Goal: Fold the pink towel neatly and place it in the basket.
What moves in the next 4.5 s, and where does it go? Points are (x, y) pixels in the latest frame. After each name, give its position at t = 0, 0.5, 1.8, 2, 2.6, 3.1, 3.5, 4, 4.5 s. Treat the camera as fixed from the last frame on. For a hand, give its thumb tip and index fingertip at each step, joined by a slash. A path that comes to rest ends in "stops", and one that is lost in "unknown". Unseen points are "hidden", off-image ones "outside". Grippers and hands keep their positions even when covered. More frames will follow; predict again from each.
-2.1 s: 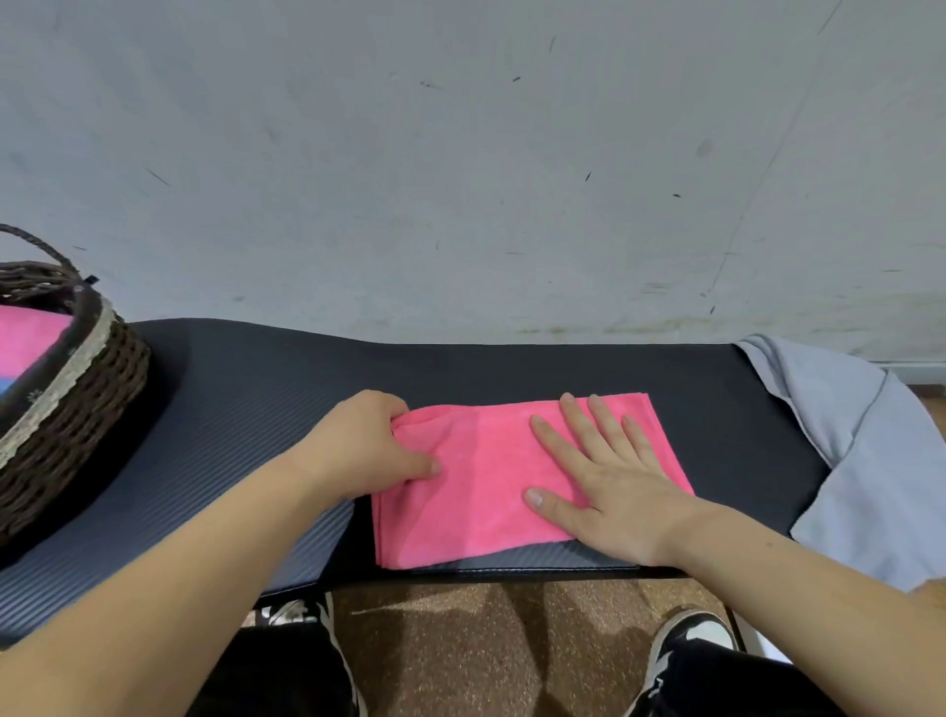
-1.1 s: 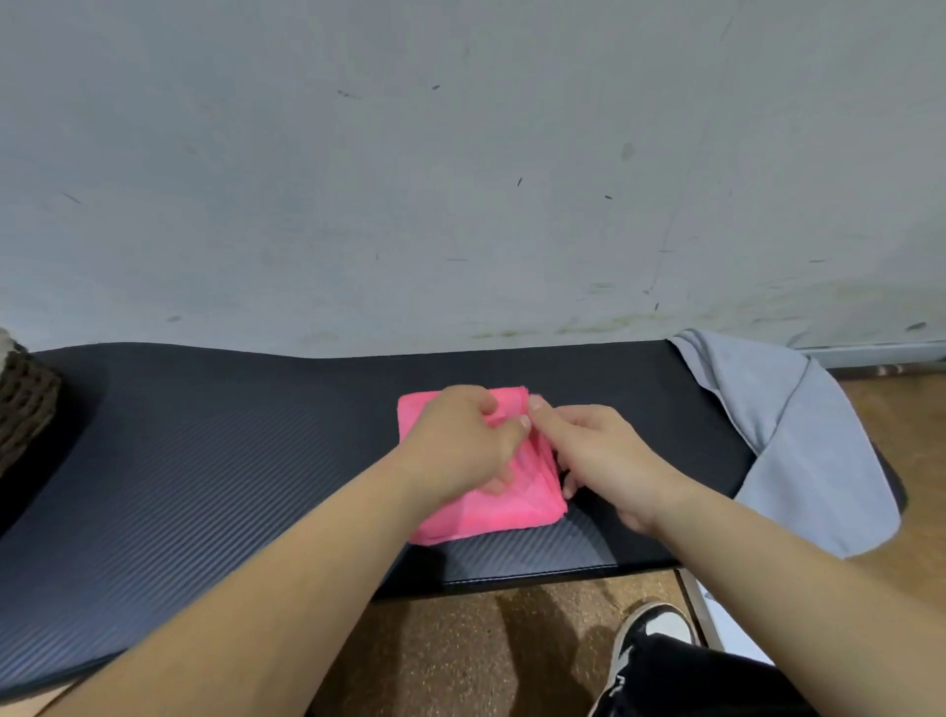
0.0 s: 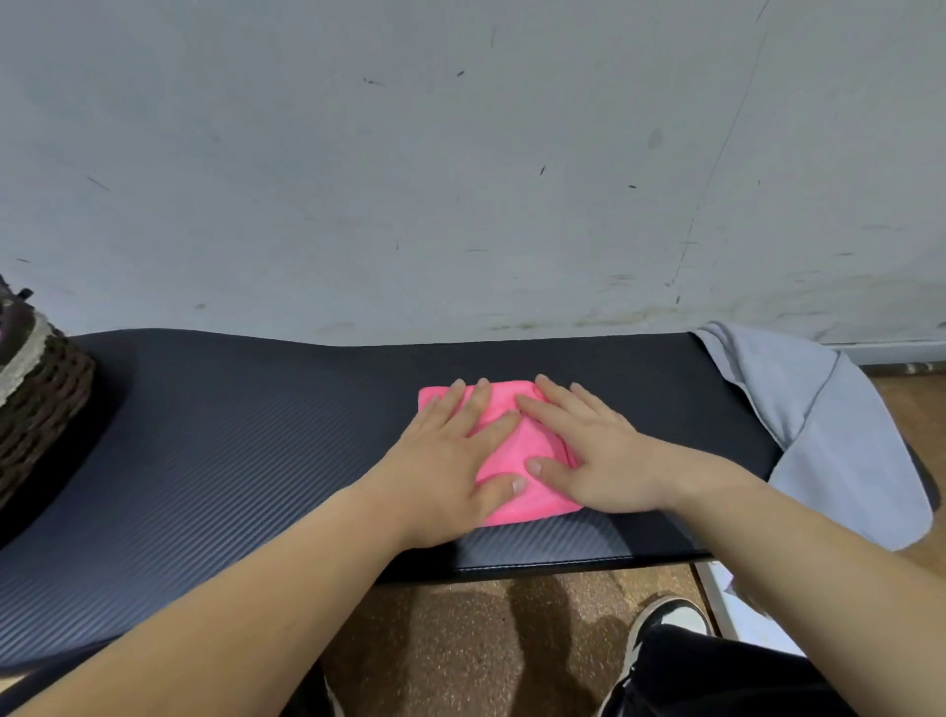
pink towel: (507, 451) (501, 469) (556, 472) (546, 470) (466, 441) outside outside outside outside
left hand: (523, 478)/(515, 404) (459, 445)/(429, 445) (574, 497)/(574, 428) (563, 490)/(503, 447) (447, 463)/(430, 414) (13, 458)/(60, 417) outside outside outside
right hand: (529, 461)/(517, 392) (528, 521)/(530, 395) (570, 427)/(564, 433) (572, 435)/(573, 433) (514, 461)/(501, 423) (144, 411)/(202, 329) outside outside outside

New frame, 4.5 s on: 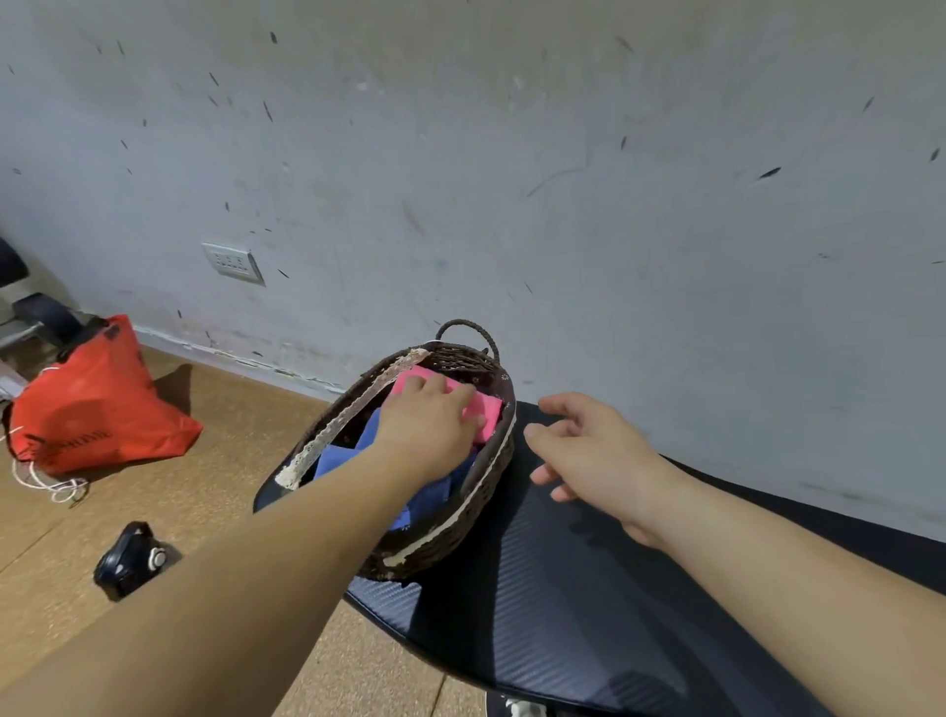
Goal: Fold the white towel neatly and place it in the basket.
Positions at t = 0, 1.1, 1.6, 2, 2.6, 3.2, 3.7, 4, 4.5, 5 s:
pink towel: (461, 402) (437, 407) stops
left hand: (472, 414)/(464, 394) outside outside outside outside outside outside (741, 532)/(770, 528) (897, 644)/(856, 647) (674, 495)/(666, 520)
right hand: (529, 425)/(538, 401) outside outside outside outside outside outside outside outside outside

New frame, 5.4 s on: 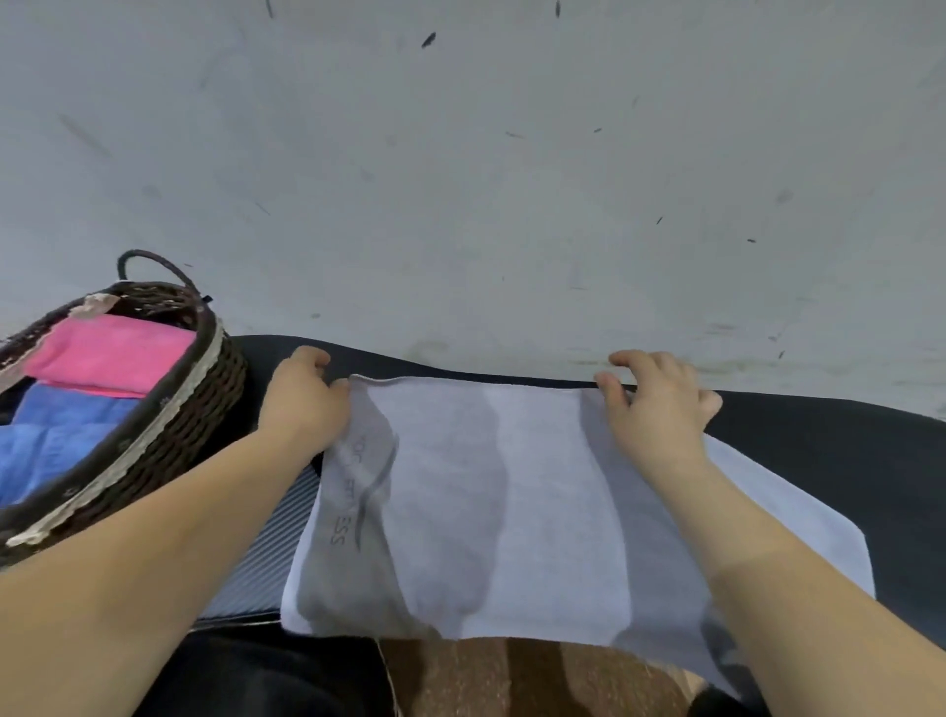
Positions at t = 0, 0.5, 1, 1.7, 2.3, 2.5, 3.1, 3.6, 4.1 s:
white towel: (540, 514) (552, 523) (528, 507) (557, 477) (705, 532) (669, 526) (743, 547) (807, 571) (710, 544)
left hand: (346, 380)/(327, 360) (439, 502)/(410, 435) (391, 479)/(375, 421) (770, 466)/(759, 466) (829, 385)/(845, 379) (809, 456)/(806, 401) (930, 445)/(862, 455) outside (733, 361)/(722, 370)
right hand: (606, 374)/(609, 367) (495, 502)/(532, 429) (490, 479)/(507, 419) (809, 565)/(881, 602) (942, 486)/outside (914, 550)/(920, 537) outside outside (814, 496)/(825, 529)

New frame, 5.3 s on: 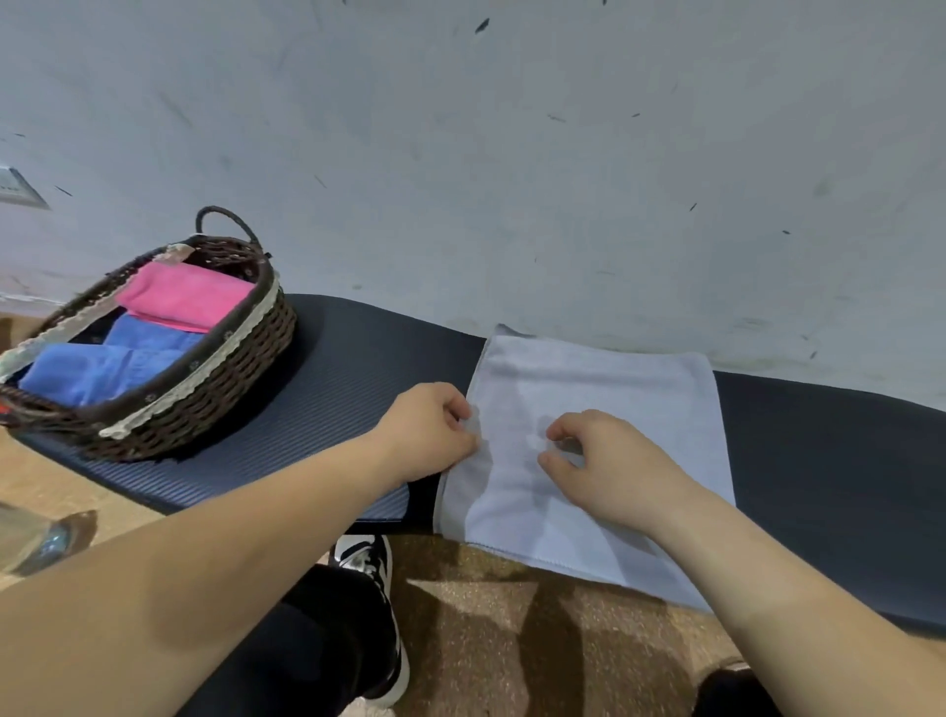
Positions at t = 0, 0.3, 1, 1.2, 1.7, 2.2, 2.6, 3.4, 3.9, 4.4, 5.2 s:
white towel: (584, 458) (583, 458) (579, 465) (588, 464) (594, 470) (602, 472) (596, 471) (633, 446) (639, 445) (626, 452) (633, 481)
left hand: (477, 437)/(469, 418) (478, 434)/(478, 408) (505, 401)/(504, 387) (507, 371)/(507, 364) (498, 356)/(508, 348) (561, 423)/(549, 401) (595, 454)/(565, 394) (618, 478)/(614, 406) (583, 533)/(547, 500) (549, 528)/(524, 523) (521, 408)/(517, 420)
right hand: (541, 453)/(548, 437) (543, 477)/(548, 444) (577, 515)/(580, 434) (589, 532)/(582, 453) (620, 432)/(629, 405) (644, 423)/(650, 390) (641, 434)/(675, 391) (645, 504)/(668, 429) (642, 516)/(664, 510) (686, 564)/(696, 550) (779, 458)/(777, 464)

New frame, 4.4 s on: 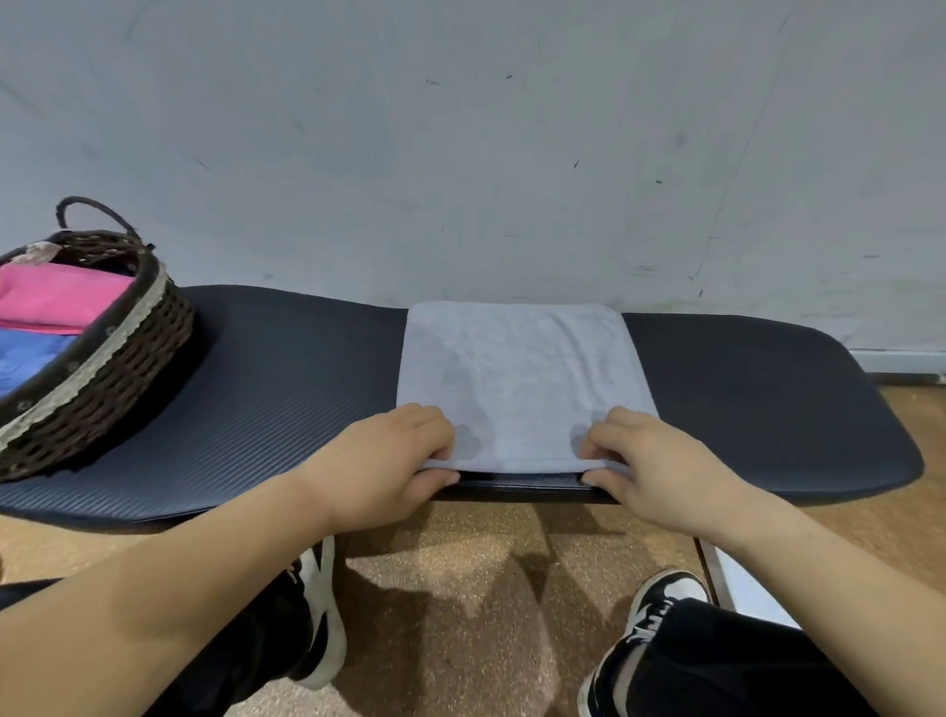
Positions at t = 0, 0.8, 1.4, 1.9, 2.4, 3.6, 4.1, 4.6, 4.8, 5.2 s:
white towel: (522, 389) (529, 413) (522, 405) (513, 398) (510, 393) (571, 401) (564, 401) (537, 397) (511, 381) (539, 378)
left hand: (458, 468)/(435, 466) (419, 362)/(418, 374) (429, 367)/(429, 340) (421, 364)/(420, 356) (450, 320)/(442, 324) (574, 419)/(580, 377) (545, 391)/(520, 371) (500, 383)/(489, 376) (479, 364)/(463, 347) (554, 362)/(534, 366)
right hand: (584, 480)/(591, 465) (649, 374)/(648, 379) (620, 352)/(620, 357) (525, 406)/(540, 355) (538, 372)/(547, 337) (598, 374)/(602, 327) (589, 431)/(592, 358) (566, 422)/(572, 362) (550, 424)/(549, 363) (536, 430)/(536, 372)

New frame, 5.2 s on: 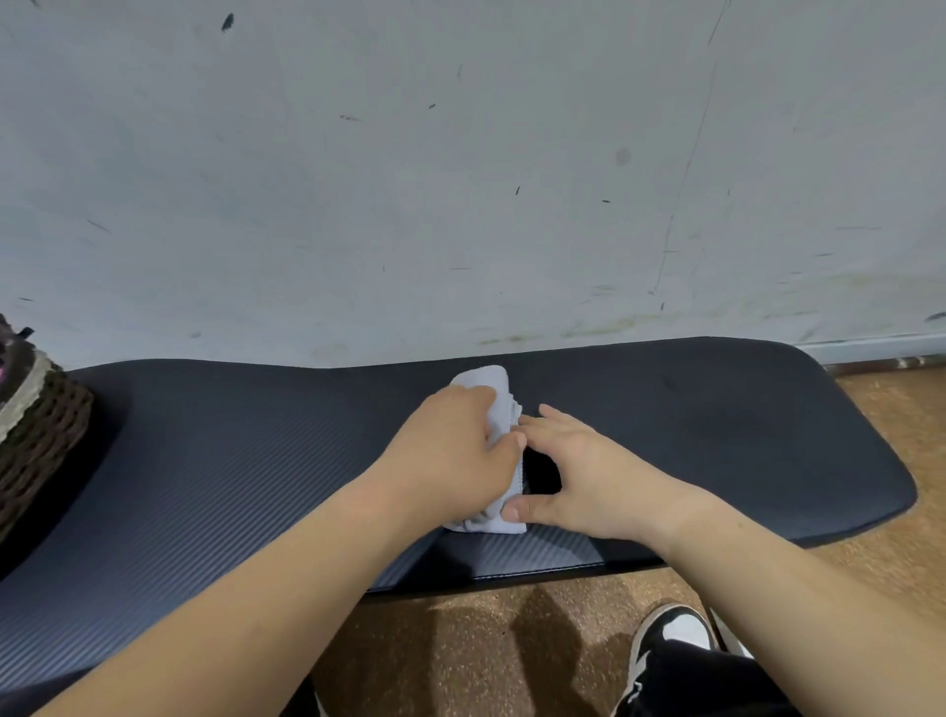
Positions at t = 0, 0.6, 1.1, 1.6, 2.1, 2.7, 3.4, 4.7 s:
white towel: (495, 448) (503, 460) (498, 459) (411, 448) outside outside outside outside
left hand: (510, 430)/(487, 441) (529, 476)/(529, 425) (512, 475)/(463, 451) (382, 492)/(364, 425) outside outside outside outside
right hand: (498, 512)/(494, 434) (550, 420)/(529, 408) (519, 433)/(526, 385) (437, 493)/(447, 439) (9, 504)/outside outside outside outside

